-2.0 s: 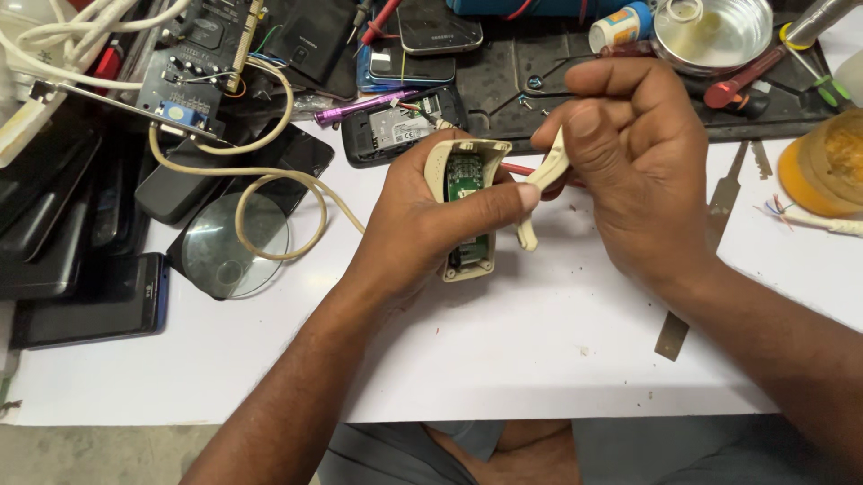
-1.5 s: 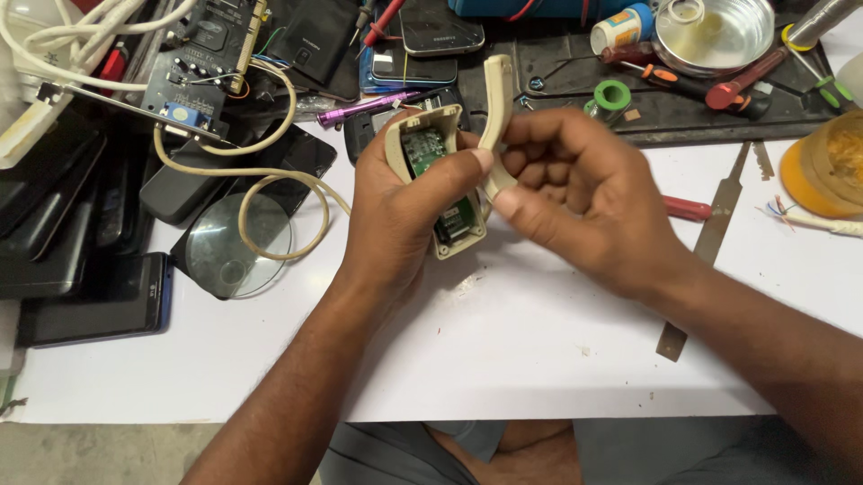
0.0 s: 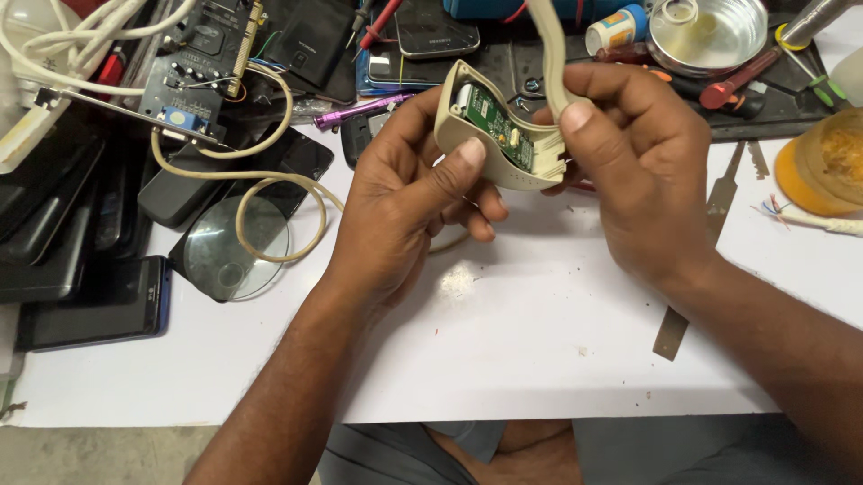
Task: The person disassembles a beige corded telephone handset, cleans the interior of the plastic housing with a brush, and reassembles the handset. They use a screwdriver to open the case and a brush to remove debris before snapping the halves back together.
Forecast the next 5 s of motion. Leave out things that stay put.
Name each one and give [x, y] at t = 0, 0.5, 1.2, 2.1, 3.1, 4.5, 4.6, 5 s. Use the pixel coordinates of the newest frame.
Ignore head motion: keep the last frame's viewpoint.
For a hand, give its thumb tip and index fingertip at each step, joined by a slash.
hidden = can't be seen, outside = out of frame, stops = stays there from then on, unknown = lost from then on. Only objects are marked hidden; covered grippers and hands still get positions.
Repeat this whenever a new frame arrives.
beige housing half with green circuit board: [496, 132] [473, 152] [452, 150] [512, 145] [521, 173] [530, 143] [529, 171] [529, 140]
curved beige housing cover: [556, 74] [505, 121] [489, 145] [512, 178] [526, 151] [497, 139] [487, 136] [489, 138]
left hand: [472, 146]/[477, 96] [463, 139]/[467, 86] [479, 142]/[469, 100] [507, 189]/[493, 120] [487, 142]/[498, 188] [507, 174]/[499, 104] [491, 159]/[490, 102] [504, 175]/[491, 102]
right hand: [575, 117]/[562, 82] [531, 169]/[529, 119] [504, 192]/[505, 135] [512, 197]/[534, 130] [612, 103]/[531, 119] [520, 196]/[523, 96] [542, 174]/[536, 87] [518, 192]/[532, 92]

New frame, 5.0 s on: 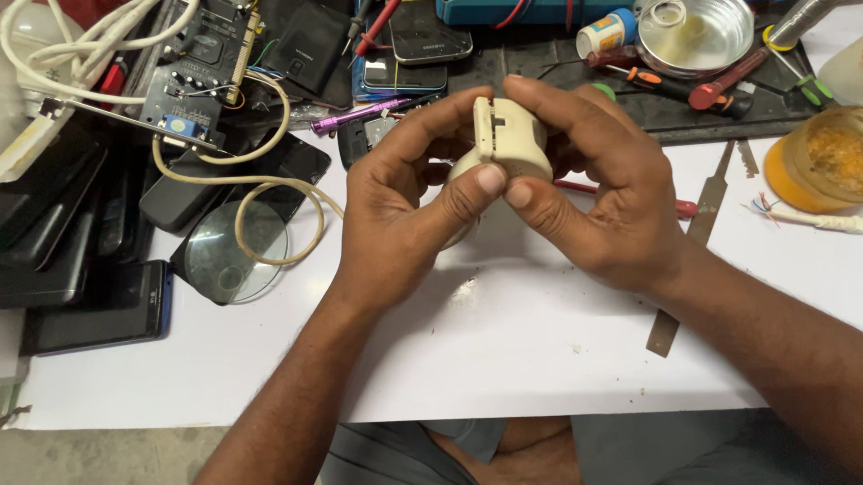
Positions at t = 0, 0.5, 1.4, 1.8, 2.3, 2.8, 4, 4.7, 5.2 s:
beige housing half with green circuit board: [520, 143] [522, 145] [517, 153] [520, 149] [513, 170] [531, 163] [536, 226] [553, 251] [534, 257]
curved beige housing cover: [481, 141] [484, 142] [482, 151] [483, 146] [478, 165] [414, 148] [451, 192] [503, 202] [488, 203]
blue toothbrush: hidden hidden hidden hidden hidden hidden outside [789, 300] [687, 292]
left hand: [497, 178]/[483, 107] [497, 185]/[486, 113] [499, 194]/[489, 118] [499, 192]/[486, 118] [502, 193]/[489, 118] [423, 114]/[422, 99] [521, 264]/[514, 199] [527, 279]/[534, 223] [529, 294]/[538, 220]
right hand: [511, 194]/[523, 96] [511, 195]/[525, 97] [505, 219]/[516, 101] [512, 210]/[521, 100] [509, 213]/[515, 111] [557, 141]/[535, 79] outside [838, 352]/[860, 322] [738, 311]/[721, 279]

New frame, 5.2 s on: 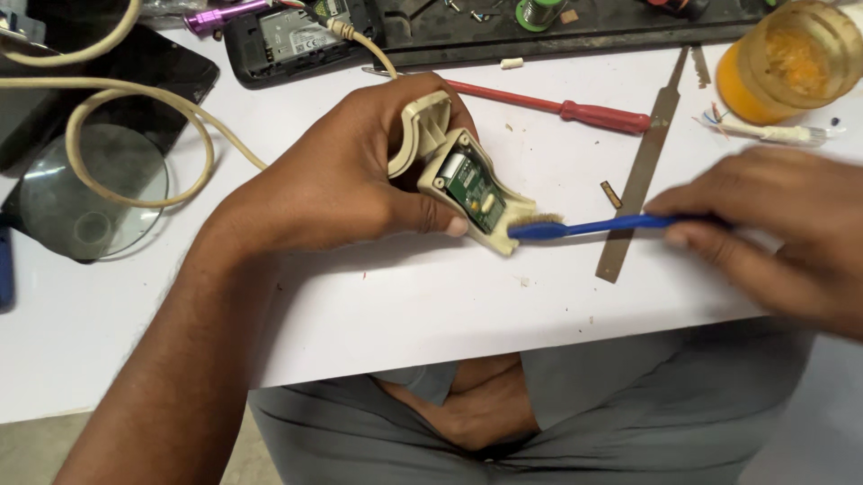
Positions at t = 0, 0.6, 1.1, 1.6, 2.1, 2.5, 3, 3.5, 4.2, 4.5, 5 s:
beige housing half with green circuit board: [472, 193] [479, 214] [453, 203] [460, 213] [460, 214] [458, 213] [501, 204] stops
curved beige housing cover: [418, 132] [416, 138] [381, 150] [393, 166] [394, 165] [389, 165] [422, 118] [387, 126] [389, 140] [394, 157] [385, 160]
blue toothbrush: [623, 224] [601, 129] [587, 185] [579, 186] [577, 188] [579, 178] [582, 79] [451, 60] [493, 61] [515, 65] [516, 76]
left hand: [467, 233]/[474, 149] [450, 238]/[471, 159] [429, 252]/[446, 135] [432, 244]/[442, 177] [430, 243]/[441, 177] [425, 246]/[435, 180] [368, 63]/[470, 116] [279, 28]/[424, 18] outside/[447, 60] [371, 19]/[432, 141] [386, 150]/[409, 98]
right hand: [669, 239]/[655, 208] [609, 113]/[586, 111] [612, 173]/[619, 134] [591, 176]/[596, 132] [584, 181]/[592, 139] [606, 154]/[617, 118] [615, 88]/[632, 60] [504, 81]/[516, 64] [520, 59]/[544, 42] [542, 67]/[560, 35] [541, 78]/[561, 54]

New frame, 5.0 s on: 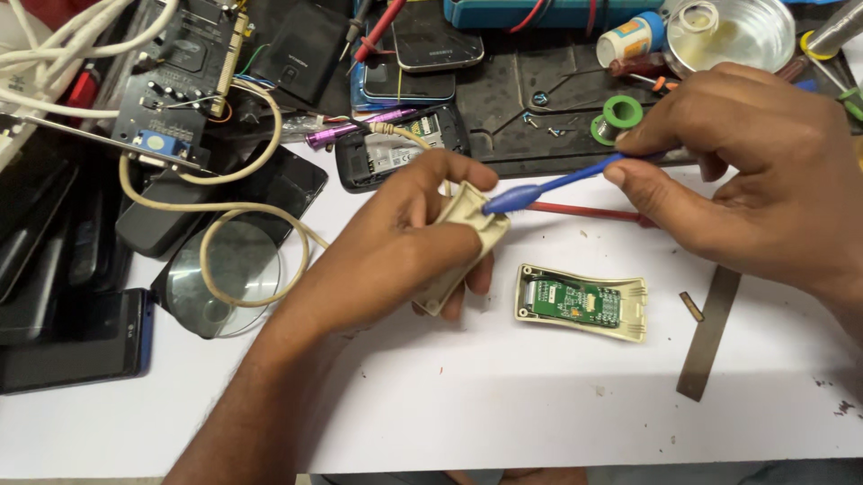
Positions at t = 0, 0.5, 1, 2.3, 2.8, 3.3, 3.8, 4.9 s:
curved beige housing cover: [464, 245] [427, 160] [434, 158] [429, 130] [454, 159] [464, 188] [466, 182] [462, 193]
blue toothbrush: [593, 171] [579, 159] [586, 161] [613, 127] [612, 123] [608, 129] [558, 200] [578, 160]
left hand: [468, 239]/[488, 187] [435, 151]/[465, 131] [413, 131]/[461, 109] [392, 107]/[447, 62] [450, 146]/[458, 117] [463, 155]/[493, 109] [454, 146]/[477, 111] [449, 168]/[480, 114]
right hand: [620, 175]/[640, 154] [607, 164]/[631, 142] [611, 164]/[624, 158] [636, 135]/[661, 111] [633, 129]/[666, 98] [629, 140]/[659, 106] [592, 193]/[617, 161] [605, 164]/[637, 142]

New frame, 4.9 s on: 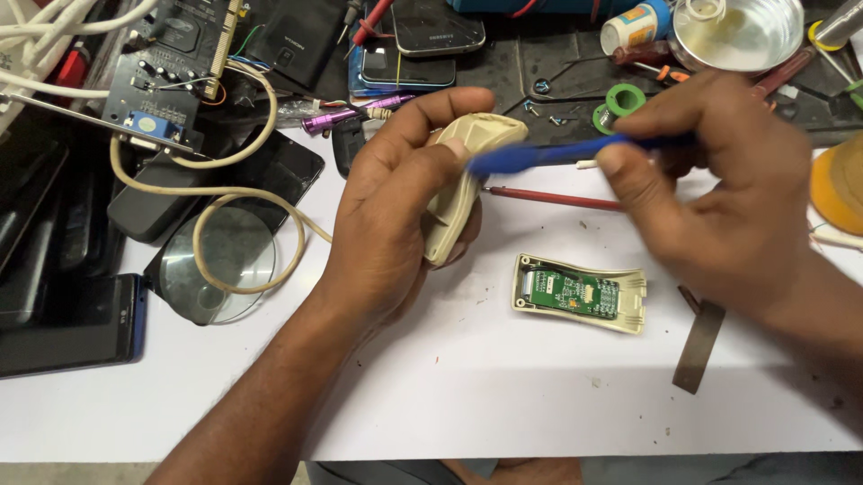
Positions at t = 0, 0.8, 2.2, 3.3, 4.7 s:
curved beige housing cover: [461, 182] [455, 185] [460, 185] [441, 219] [436, 219]
blue toothbrush: [580, 150] [582, 141] [555, 188] [540, 199] [536, 202]
left hand: [448, 156]/[481, 101] [470, 202]/[529, 136] [496, 190]/[517, 109] [427, 103]/[465, 185] [419, 99]/[480, 175]
right hand: [607, 155]/[639, 133] [599, 150]/[623, 125] [589, 183]/[607, 162] [560, 202]/[582, 174] [567, 204]/[598, 180]

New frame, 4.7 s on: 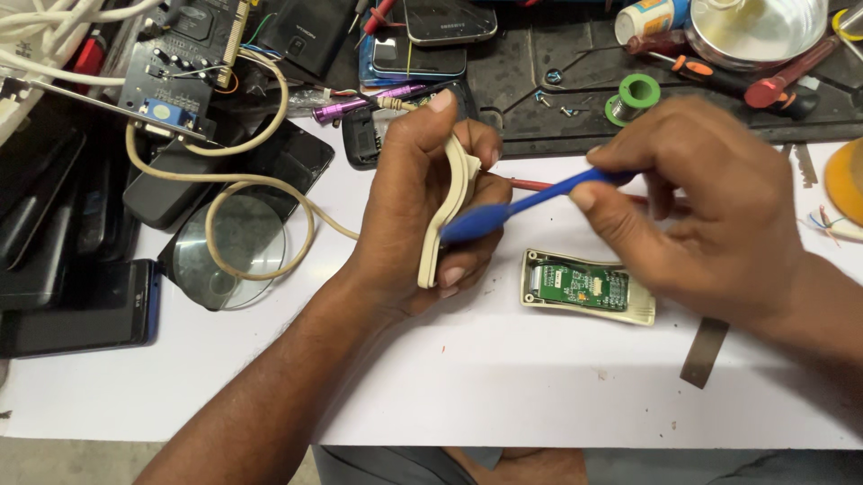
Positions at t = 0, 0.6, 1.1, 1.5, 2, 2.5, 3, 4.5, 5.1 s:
curved beige housing cover: [446, 209] [463, 221] [460, 250] [474, 217] [441, 172] [444, 151] [453, 157] [450, 157] [462, 174]
blue toothbrush: [547, 194] [590, 139] [602, 121] [598, 136] [602, 109] [594, 139] [585, 154] [603, 135] [585, 206]
left hand: [431, 88]/[491, 166] [443, 93]/[490, 193] [529, 159]/[516, 204] [472, 240]/[556, 142] [426, 161]/[493, 97] [425, 93]/[440, 89] [430, 106]/[442, 103] [451, 103]/[455, 73] [472, 114]/[493, 92]
right hand: [579, 196]/[611, 171] [620, 142]/[650, 124] [622, 130]/[651, 111] [615, 139]/[637, 123] [625, 115]/[655, 97] [617, 136]/[645, 114] [608, 150]/[639, 123] [624, 133]/[652, 113] [607, 194]/[624, 158]

